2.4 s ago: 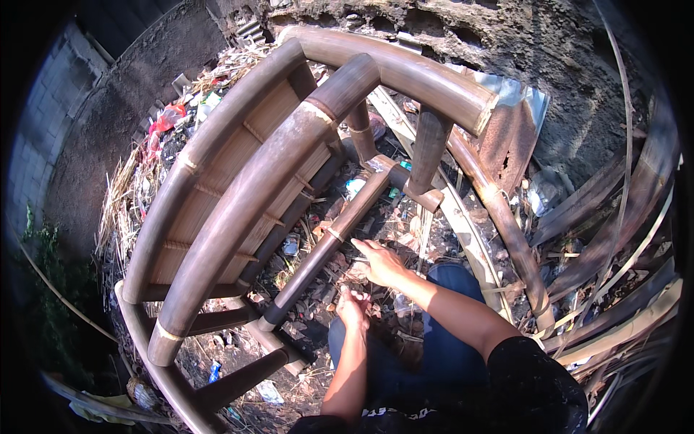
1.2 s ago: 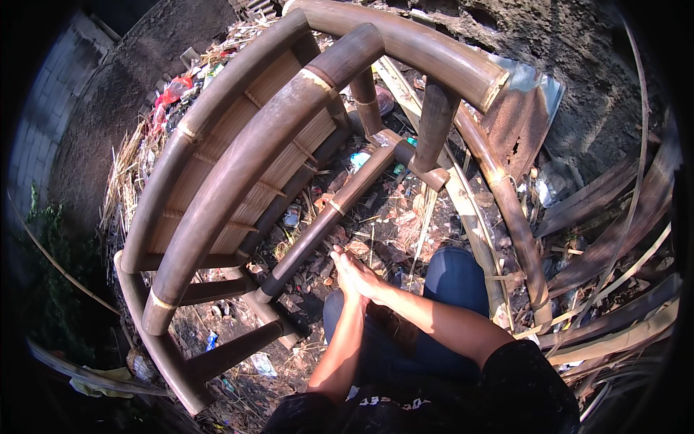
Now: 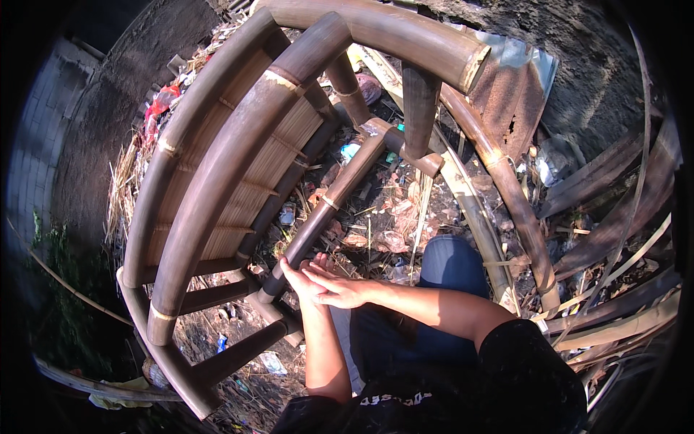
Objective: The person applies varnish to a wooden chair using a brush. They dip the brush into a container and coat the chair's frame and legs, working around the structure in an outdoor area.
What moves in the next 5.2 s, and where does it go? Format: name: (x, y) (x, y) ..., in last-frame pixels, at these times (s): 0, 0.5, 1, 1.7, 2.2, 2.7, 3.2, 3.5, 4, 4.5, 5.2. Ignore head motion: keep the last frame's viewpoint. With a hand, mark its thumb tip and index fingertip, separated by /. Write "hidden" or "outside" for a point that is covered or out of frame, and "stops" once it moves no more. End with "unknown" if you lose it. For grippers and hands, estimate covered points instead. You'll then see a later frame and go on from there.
left hand: (280, 259)/(309, 253) (357, 172)/(340, 165) (385, 150)/(369, 134) (384, 151)/(373, 134) (385, 152)/(373, 136) (381, 136)/(351, 133) (395, 136)/(370, 127) (403, 148)/(389, 132) (398, 147)/(388, 132) (370, 134)/(368, 141) (377, 135)/(373, 143)
right hand: (316, 300)/(305, 268) (354, 312)/(356, 304) (347, 324)/(337, 313) (350, 324)/(340, 315) (358, 324)/(359, 318) (349, 307)/(343, 297) (352, 313)/(346, 304) (355, 318)/(348, 302) (353, 320)/(348, 299) (349, 313)/(341, 298) (355, 318)/(348, 299)

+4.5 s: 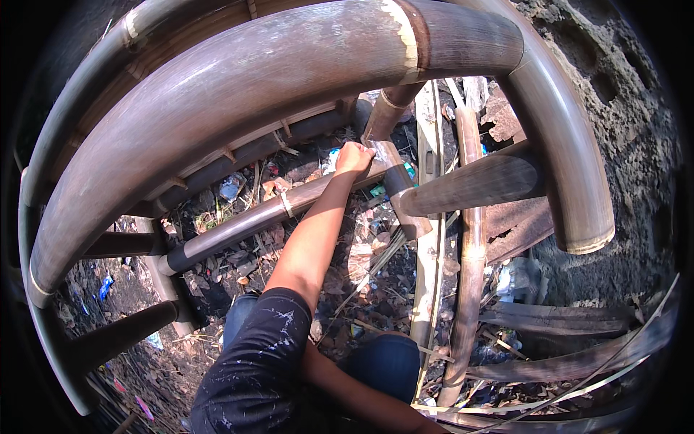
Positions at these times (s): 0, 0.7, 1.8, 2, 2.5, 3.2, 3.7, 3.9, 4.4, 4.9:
left hand: (373, 151)/(366, 157) (379, 158)/(368, 161) (375, 156)/(359, 153) (377, 156)/(358, 153) (381, 156)/(360, 151) (349, 147)/(348, 145) (367, 145)/(347, 147) (372, 155)/(360, 148) (383, 184)/(385, 167) (331, 205)/(333, 197)
right hand: (258, 347)/(254, 323) (260, 346)/(258, 320) (266, 346)/(259, 331) (270, 349)/(266, 335) (275, 347)/(271, 335) (267, 350)/(262, 328) (274, 367)/(270, 337) (276, 362)/(269, 336) (279, 351)/(275, 331) (307, 314)/(318, 291)

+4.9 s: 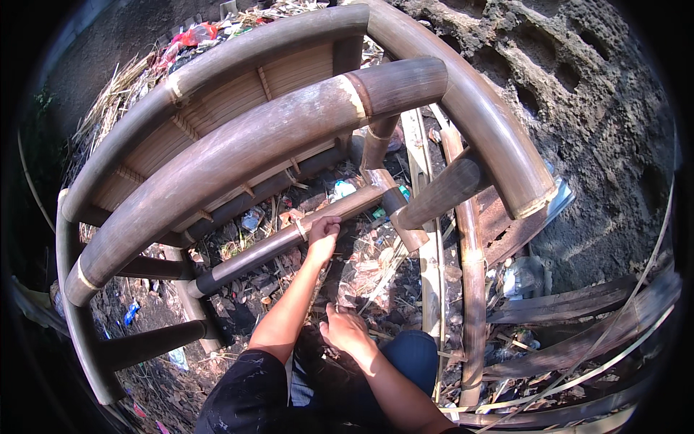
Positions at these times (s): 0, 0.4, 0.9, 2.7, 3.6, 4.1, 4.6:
left hand: (337, 229)/(338, 222) (310, 307)/(322, 290) (294, 287)/(310, 263) unknown
right hand: (323, 323)/(332, 303) (313, 290)/(319, 276) (313, 300)/(322, 271) unknown

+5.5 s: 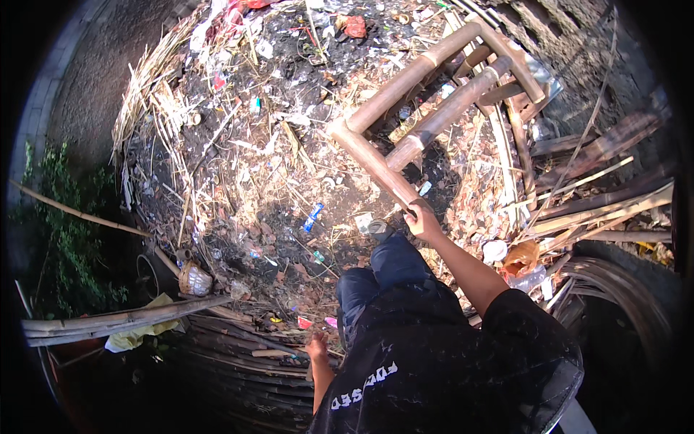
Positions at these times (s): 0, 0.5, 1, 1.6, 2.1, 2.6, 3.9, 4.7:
dark open varnish can: (463, 298) (463, 298) (463, 298) (459, 296) (470, 298) (478, 313) (407, 314) (477, 255)
wooden-handled paintbrush: (459, 295) (459, 295) (459, 295) (458, 294) (484, 324) (492, 330) (431, 324) (496, 237)
left hand: (314, 331)/(318, 330) (286, 244)/(282, 243) (404, 285)/(408, 267) (443, 298)/(452, 282) (454, 303)/(461, 282) (463, 316)/(467, 289) (405, 311)/(404, 277) (458, 259)/(442, 224)
right hand: (406, 216)/(409, 205) (411, 323)/(410, 322) (433, 319)/(437, 321) (445, 300)/(447, 301) (477, 332)/(475, 324) (491, 333)/(493, 328) (435, 321)/(434, 311) (501, 226)/(493, 230)

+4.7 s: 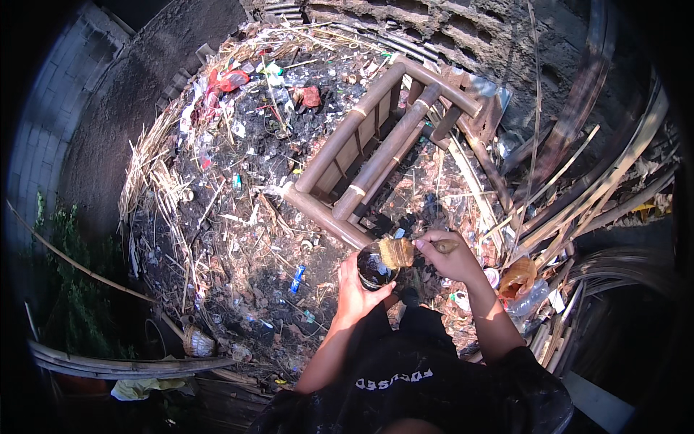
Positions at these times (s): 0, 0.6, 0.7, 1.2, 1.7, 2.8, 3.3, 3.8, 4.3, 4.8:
dark open varnish can: (376, 267) (334, 210) (330, 201) (324, 170) (334, 147) (280, 221) (293, 212) (319, 173) (331, 140) (341, 132)
wooden-handled paintbrush: (413, 251) (408, 202) (405, 195) (392, 144) (419, 104) (377, 126) (437, 84) (429, 64) (416, 54) (486, 104)
left hand: (393, 283)/(368, 251) (367, 238)/(327, 212) (365, 232)/(322, 209) (338, 212)/(291, 205) (349, 183)/(299, 193) (311, 244)/(267, 255) (317, 235)/(276, 248) (337, 200)/(294, 211) (343, 173)/(301, 178) (353, 165)/(311, 170)
right hand: (422, 240)/(419, 247) (439, 191)/(425, 195) (436, 188)/(423, 194) (391, 157)/(392, 154) (423, 113)/(421, 109) (376, 140)/(384, 137) (438, 87)/(438, 85) (429, 61)/(431, 62) (418, 53)/(420, 56) (489, 103)/(491, 105)

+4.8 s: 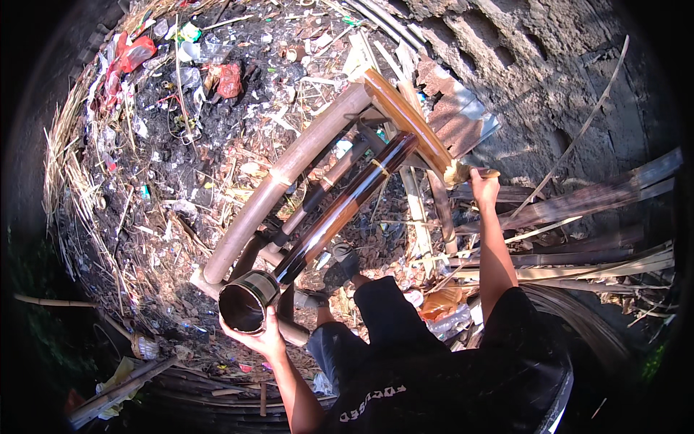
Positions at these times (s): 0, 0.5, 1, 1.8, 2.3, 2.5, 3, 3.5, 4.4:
dark open varnish can: (248, 303) (250, 306) (250, 319) (249, 328) (247, 331) (247, 332) (240, 340) stops
wooden-handled paintbrush: (468, 174) (431, 135) (370, 79) (388, 96) (323, 147) (357, 81) (285, 187) (351, 87) (302, 254)
left hand: (269, 307)/(219, 313) (275, 311)/(223, 315) (275, 324)/(225, 330) (275, 332)/(226, 339) (270, 330)/(225, 337) (271, 335)/(224, 340) (263, 341)/(221, 347) stops
right hand: (472, 169)/(474, 170) (429, 134)/(433, 129) (355, 91)/(354, 84) (387, 99)/(391, 89) (327, 146)/(329, 140) (340, 81)/(348, 79) (290, 189)/(287, 174) (356, 90)/(352, 80) (301, 256)/(302, 247)

